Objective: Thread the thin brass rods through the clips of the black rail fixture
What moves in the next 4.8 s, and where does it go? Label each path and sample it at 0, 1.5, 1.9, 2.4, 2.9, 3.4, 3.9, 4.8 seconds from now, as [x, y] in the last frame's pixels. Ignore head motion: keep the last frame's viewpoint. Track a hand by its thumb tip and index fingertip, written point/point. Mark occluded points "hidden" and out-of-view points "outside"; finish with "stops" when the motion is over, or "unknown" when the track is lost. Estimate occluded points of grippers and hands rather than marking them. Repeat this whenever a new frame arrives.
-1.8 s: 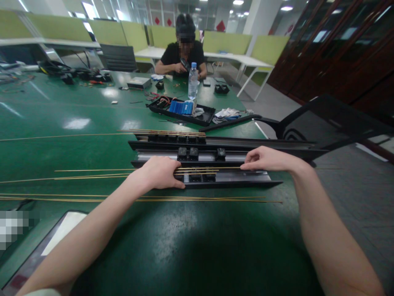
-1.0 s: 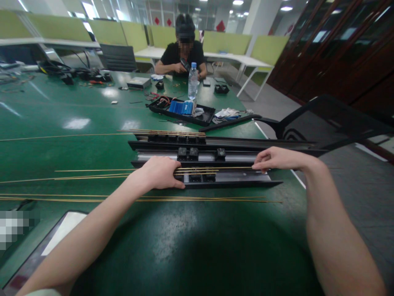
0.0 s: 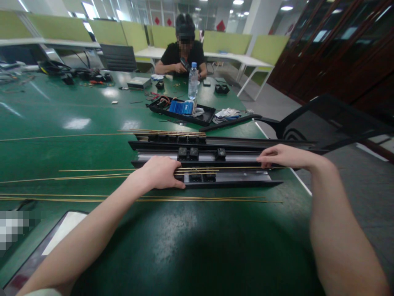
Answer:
right hand: [258, 162]/[258, 165] [215, 168]/[223, 176] [212, 166]/[221, 176] [212, 167]/[221, 175] [215, 167]/[223, 175] [217, 167]/[227, 174] [220, 166]/[230, 174] [227, 166]/[236, 174]

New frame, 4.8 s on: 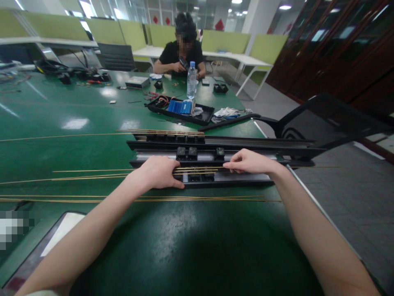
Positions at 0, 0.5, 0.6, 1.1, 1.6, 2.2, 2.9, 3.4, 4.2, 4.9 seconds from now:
right hand: [224, 166]/[234, 174] [226, 166]/[235, 173] [227, 167]/[236, 173] [228, 168]/[236, 173] [232, 169]/[235, 172] [236, 169]/[237, 170] [241, 170]/[241, 170] [245, 170]/[245, 168] [223, 161]/[225, 167] [210, 165]/[216, 171]

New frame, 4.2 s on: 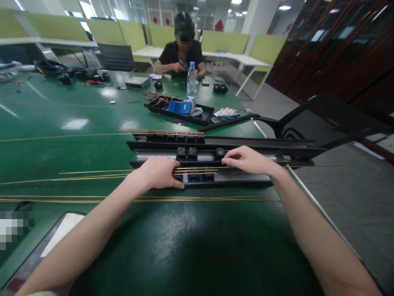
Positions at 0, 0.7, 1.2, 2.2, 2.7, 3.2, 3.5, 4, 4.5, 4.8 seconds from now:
right hand: [223, 161]/[225, 168] [210, 165]/[216, 171] [210, 165]/[215, 172] [210, 165]/[216, 173] [210, 165]/[216, 172] [211, 164]/[218, 171] [212, 163]/[218, 171] [212, 163]/[219, 170] [209, 166]/[217, 175] [210, 166]/[217, 175]

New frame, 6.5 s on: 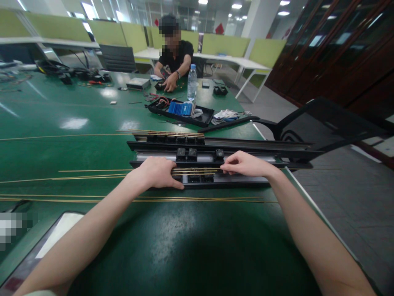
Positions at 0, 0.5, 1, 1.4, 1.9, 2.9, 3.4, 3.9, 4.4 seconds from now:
right hand: [222, 168]/[227, 175] [226, 171]/[228, 174] [229, 172]/[230, 172] [230, 172]/[232, 171] [231, 172]/[235, 170] [226, 160]/[222, 163] [210, 165]/[212, 168] [205, 166]/[206, 169] [206, 164]/[206, 168]

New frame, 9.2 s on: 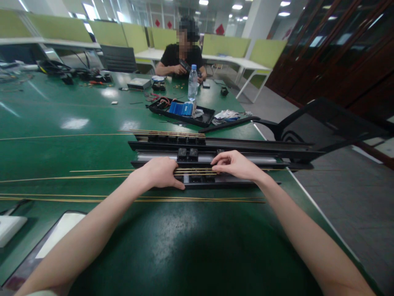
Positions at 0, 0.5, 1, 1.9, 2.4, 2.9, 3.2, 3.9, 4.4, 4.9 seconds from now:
right hand: [214, 169]/[212, 166] [215, 167]/[220, 176] [215, 168]/[221, 175] [216, 169]/[219, 174] stops

